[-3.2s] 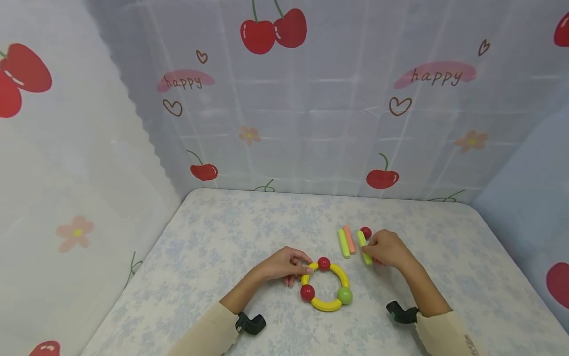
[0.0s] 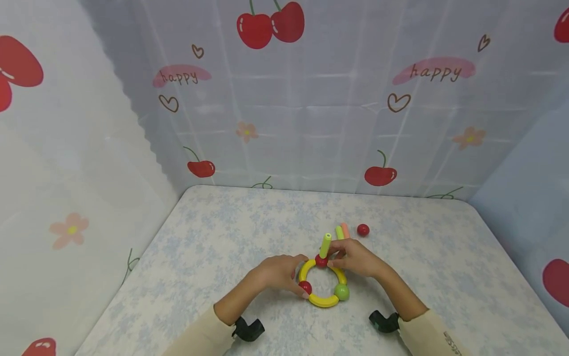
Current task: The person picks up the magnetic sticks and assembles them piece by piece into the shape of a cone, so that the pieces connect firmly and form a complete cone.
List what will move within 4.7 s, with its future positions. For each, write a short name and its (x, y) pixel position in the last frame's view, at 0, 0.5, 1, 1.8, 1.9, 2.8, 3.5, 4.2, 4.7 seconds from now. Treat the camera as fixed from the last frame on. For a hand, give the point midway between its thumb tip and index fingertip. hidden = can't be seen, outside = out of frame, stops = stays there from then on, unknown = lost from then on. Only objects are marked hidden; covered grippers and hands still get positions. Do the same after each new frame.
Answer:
light green magnetic stick: (325, 245) (328, 246) (335, 249) (339, 260) (339, 261) (343, 279) stops
left hand: (311, 279) (308, 277) (298, 272) (296, 270) (298, 268) (310, 267) (313, 266) stops
right hand: (327, 261) (330, 263) (339, 261) (341, 265) (342, 266) (342, 275) (348, 241) stops

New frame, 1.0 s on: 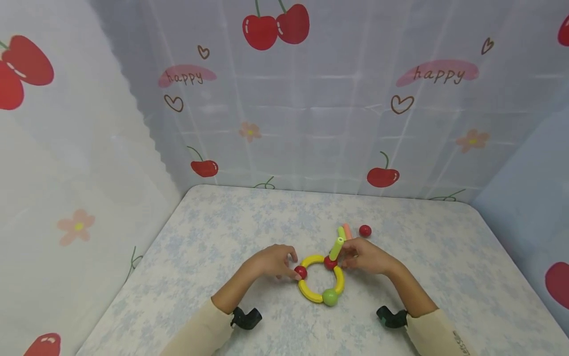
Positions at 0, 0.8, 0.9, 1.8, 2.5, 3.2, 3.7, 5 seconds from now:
light green magnetic stick: (337, 249) (341, 261) (341, 262) (345, 279) stops
left hand: (300, 272) (298, 269) (300, 268) (312, 267) (315, 266) stops
right hand: (341, 262) (343, 265) (344, 266) (344, 275) (350, 241) (352, 235) (350, 238) (342, 233)

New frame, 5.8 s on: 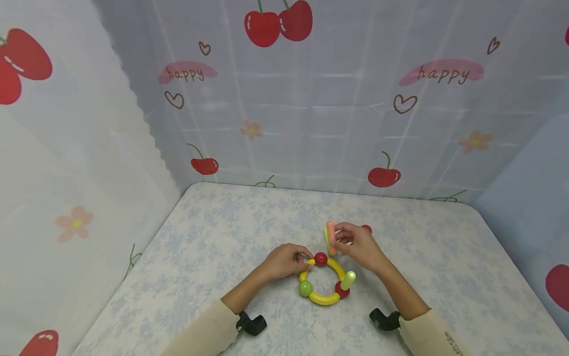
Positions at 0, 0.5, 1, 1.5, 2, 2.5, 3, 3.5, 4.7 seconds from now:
light green magnetic stick: (348, 281) (348, 281) (348, 281) (348, 281) (347, 284) (343, 292) (331, 298) (314, 292) (300, 273)
pink magnetic stick: (332, 238) (324, 242) (324, 243) (324, 244) (323, 246) (330, 250) (342, 258) (350, 270) (345, 285)
left hand: (316, 264) (316, 264) (316, 264) (310, 274) (310, 282) (307, 282) (306, 276) (309, 269) (312, 265)
right hand: (333, 238) (326, 244) (325, 246) (327, 255) (329, 256) (334, 261) (346, 267) (353, 278) (349, 260)

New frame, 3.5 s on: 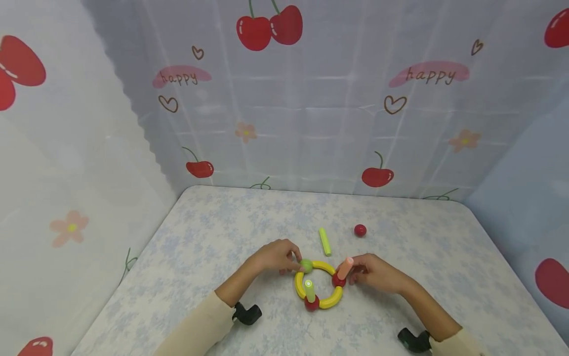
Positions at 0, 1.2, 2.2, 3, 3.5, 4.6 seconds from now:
light green magnetic stick: (310, 291) (296, 272) stops
pink magnetic stick: (345, 268) (340, 283) stops
right hand: (348, 276) (344, 258) (328, 243) (330, 243) (330, 240) (322, 249)

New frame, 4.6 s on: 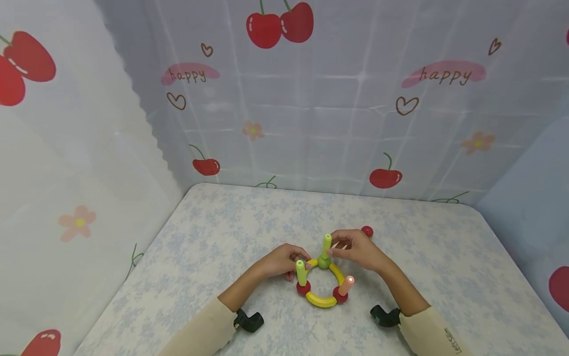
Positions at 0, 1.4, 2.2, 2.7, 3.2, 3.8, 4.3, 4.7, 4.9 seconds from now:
red magnetic ball: (367, 231) (367, 231) (365, 234) (357, 243) (347, 238) (335, 227) (330, 232) stops
left hand: (314, 265) (314, 266) (314, 266) (314, 266) (314, 266) (314, 266) (311, 264) (300, 264) (300, 270)
right hand: (328, 250) (361, 220) (366, 233) (358, 243) (349, 239) (337, 227) (333, 231) stops

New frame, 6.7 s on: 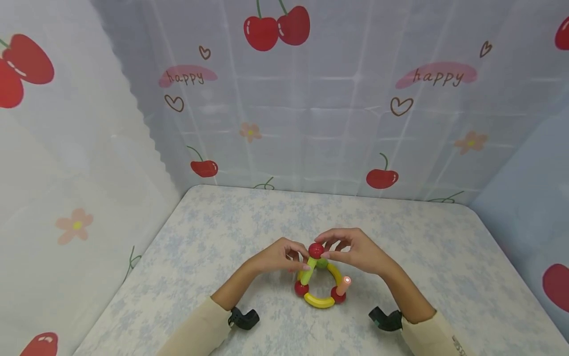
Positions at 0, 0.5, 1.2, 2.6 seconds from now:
pink magnetic stick: (343, 286) (343, 286) (338, 282) (335, 278)
red magnetic ball: (316, 250) (316, 251) (316, 251) (324, 259)
left hand: (312, 266) (311, 266) (312, 266) (319, 276)
right hand: (322, 249) (342, 256) (337, 286) (335, 280)

